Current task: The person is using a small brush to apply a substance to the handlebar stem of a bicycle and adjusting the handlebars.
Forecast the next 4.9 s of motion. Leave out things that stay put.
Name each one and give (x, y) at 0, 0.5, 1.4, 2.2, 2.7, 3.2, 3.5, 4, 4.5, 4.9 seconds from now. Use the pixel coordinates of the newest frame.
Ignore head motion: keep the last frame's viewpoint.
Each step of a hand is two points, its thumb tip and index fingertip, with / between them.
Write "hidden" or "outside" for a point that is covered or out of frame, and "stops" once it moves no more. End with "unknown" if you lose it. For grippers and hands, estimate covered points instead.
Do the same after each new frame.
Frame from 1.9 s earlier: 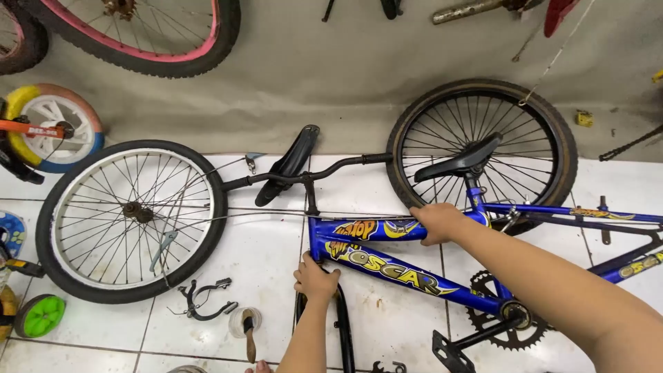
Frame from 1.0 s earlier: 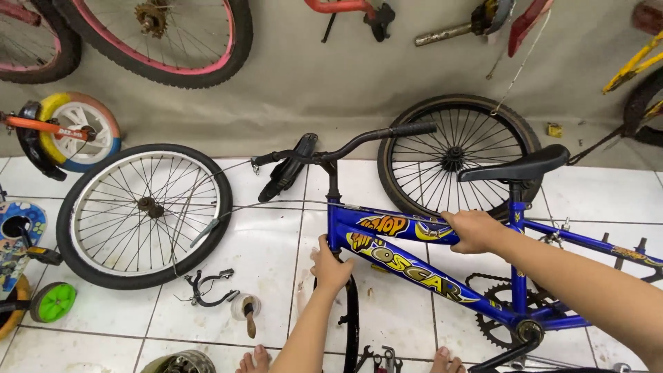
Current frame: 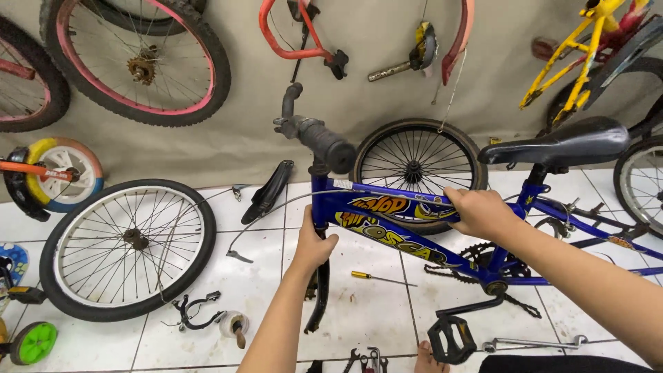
blue bicycle frame with handlebar: (414, 228) (408, 224) (409, 225) (405, 242) (382, 245) (352, 265) (365, 271) (333, 265) (310, 250) (303, 235)
black rag: (315, 367) (315, 367) (315, 367) (315, 367) (315, 367) (315, 367) (315, 367) outside (308, 300) (303, 306)
left hand: (333, 240)/(325, 211) (325, 229)/(305, 197) (319, 209)/(363, 198) (240, 248)/(239, 175) (230, 243)/(233, 194) (221, 240)/(240, 217) (216, 240)/(234, 215) (219, 233)/(236, 214) (219, 234)/(236, 211) (227, 235)/(243, 204)
right hand: (454, 224)/(448, 192) (438, 229)/(435, 202) (425, 235)/(428, 216) (419, 238)/(419, 207) (454, 224)/(447, 220) (349, 287)/(353, 265) (411, 340)/(386, 328) outside (302, 322)/(284, 319) (295, 326)/(279, 312)

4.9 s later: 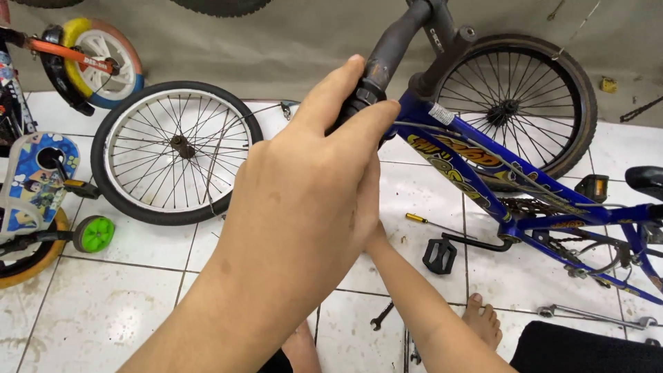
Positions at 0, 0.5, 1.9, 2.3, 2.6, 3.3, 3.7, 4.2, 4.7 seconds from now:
blue bicycle frame with handlebar: (492, 171) (506, 194) (522, 252) (479, 218) (498, 207) (602, 275) outside outside (657, 318)
small wooden-handled brush: hidden hidden hidden hidden hidden (385, 263) (385, 274) (381, 279) (392, 276)
small clear plastic cup: hidden hidden hidden hidden hidden (380, 268) (381, 271) (382, 278) (386, 280)
black rag: (356, 236) (351, 244) (342, 287) stops
left hand: (360, 155)/(392, 111) (350, 157)/(377, 124) (344, 174)/(373, 144) (339, 176)/(366, 135) (329, 170)/(358, 135) (346, 211)/(375, 176) (398, 172)/(419, 141) (401, 265)/(428, 206) (378, 205)/(389, 155)
right hand: (341, 253)/(327, 237) (341, 240)/(348, 233) (317, 262)/(312, 256) (281, 241)/(289, 242) (297, 241)/(305, 238) (368, 290)/(384, 245) (372, 285)/(382, 253) (373, 281)/(379, 264) (383, 264)/(389, 274)

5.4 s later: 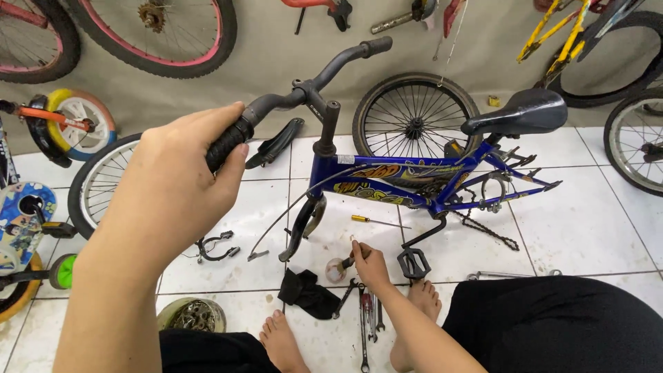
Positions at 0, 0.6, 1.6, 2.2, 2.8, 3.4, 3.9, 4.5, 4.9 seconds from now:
blue bicycle frame with handlebar: (399, 181) (409, 167) (393, 141) (401, 153) (399, 154) (403, 143) (399, 137) (404, 131) (403, 120)
small wooden-handled brush: (350, 257) (354, 212) (371, 124) (370, 58) (345, 50) (346, 49) (333, 66) (365, 43) (365, 32)
left hand: (238, 151)/(244, 110) (243, 115)/(234, 118) (217, 95)/(245, 79) (234, 93)/(256, 68) (262, 137)/(242, 118) (259, 132)/(243, 116) (257, 132)/(243, 124) (252, 149)/(241, 132) (257, 136)/(237, 122)
right hand: (354, 242)/(353, 260) (338, 204)/(363, 213) (384, 98)/(371, 120) (399, 15)/(366, 61) (376, 7)/(344, 50) (363, 14)/(342, 55) (350, 27)/(334, 66) (372, 17)/(358, 46) (370, 4)/(361, 38)

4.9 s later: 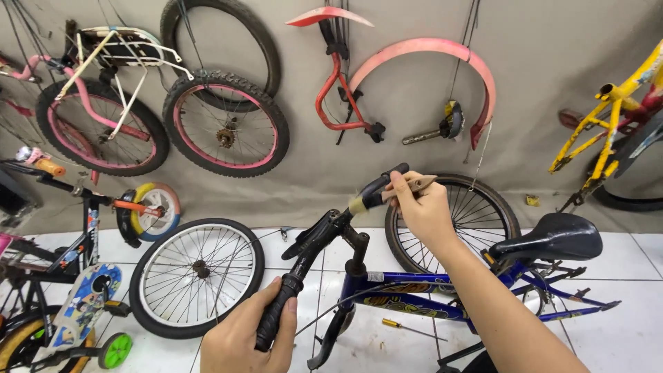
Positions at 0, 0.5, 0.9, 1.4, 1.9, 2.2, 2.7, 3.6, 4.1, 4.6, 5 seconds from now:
small wooden-handled brush: (391, 193) (377, 191) (387, 188) (400, 194) (422, 175) (413, 182) (427, 171) (400, 191) (383, 203) (381, 208) (362, 218)
left hand: (293, 301)/(278, 286) (297, 310)/(284, 291) (293, 312)/(282, 295) (290, 305)/(285, 287) (287, 306)/(283, 286) (287, 306)/(281, 283) (285, 304)/(280, 283) (286, 304)/(282, 281) (285, 299)/(281, 278) (291, 299)/(287, 280) (290, 276)/(290, 261)
right hand: (394, 175)/(387, 195) (384, 168)/(375, 192) (395, 163)/(389, 189) (400, 178)/(396, 191) (427, 161)/(422, 173) (420, 164)/(413, 181) (431, 160)/(424, 169) (406, 177)/(397, 190) (388, 190)/(380, 198) (386, 192)/(378, 206) (369, 203)/(358, 216)

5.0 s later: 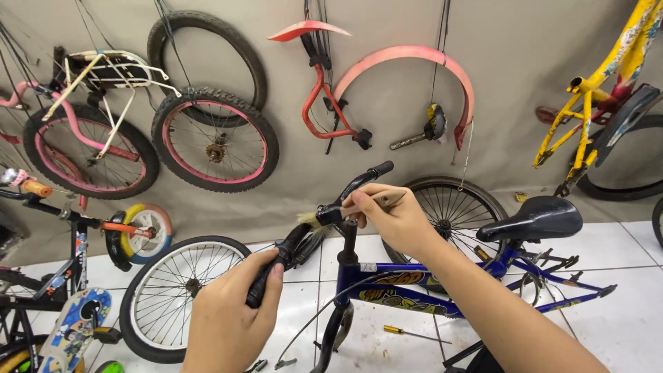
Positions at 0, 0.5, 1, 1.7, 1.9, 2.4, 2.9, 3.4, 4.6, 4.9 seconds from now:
blue bicycle frame with handlebar: (414, 287) (412, 287) (403, 297) (400, 294) (399, 292) (404, 292) (401, 292) (401, 296) (411, 293) (409, 293)
small wooden-handled brush: (347, 210) (347, 214) (349, 222) (350, 212) (341, 217) (343, 222) (355, 211) (352, 224) (376, 218) (373, 248)
left hand: (277, 270)/(277, 256) (269, 258)/(271, 244) (242, 266)/(250, 254) (260, 250)/(268, 245) (258, 248)/(266, 250) (258, 251)/(265, 253) (258, 251)/(265, 255) (264, 259)/(268, 259) (258, 254)/(264, 254) (255, 257)/(261, 254)
right hand: (354, 194)/(343, 209) (352, 196)/(342, 215) (343, 216)/(343, 219) (349, 204)/(345, 208) (356, 199)/(339, 213) (349, 210)/(337, 220) (355, 203)/(348, 213) (339, 221)/(357, 229) (364, 220)/(373, 221) (371, 262)/(371, 253)

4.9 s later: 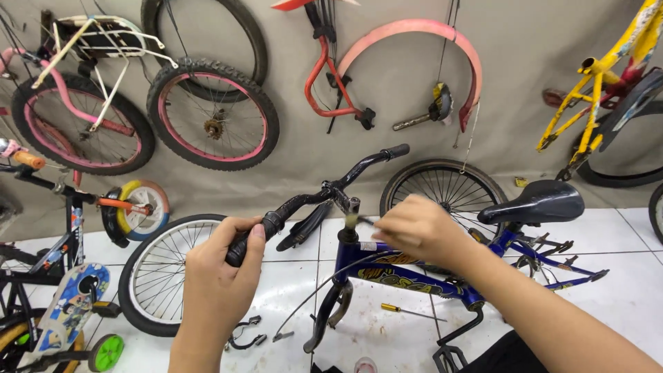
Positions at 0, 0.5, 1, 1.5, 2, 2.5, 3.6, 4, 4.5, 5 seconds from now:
blue bicycle frame with handlebar: (414, 269) (412, 265) (405, 269) (402, 274) (409, 267) stops
small wooden-handled brush: (377, 226) (393, 214) (377, 236) (364, 231) (380, 214) (389, 210) (397, 199) (386, 211) (405, 178) (383, 172)
left hand: (258, 232)/(264, 229) (264, 230)/(267, 230) (267, 232)/(273, 232) (267, 232)/(271, 230) (267, 234)/(270, 234) (260, 234)/(263, 232) (259, 236)/(264, 235) (265, 236)/(268, 235) (264, 237)/(267, 237) (265, 241)/(268, 242)
right hand: (375, 240)/(375, 230) (385, 222)/(386, 215) (370, 238)/(366, 236) (352, 228)/(366, 235) (379, 203)/(373, 215) (392, 189)/(387, 209) (395, 193)/(393, 202) (381, 208)/(384, 215) (409, 172)/(405, 180) (380, 172)/(381, 173)

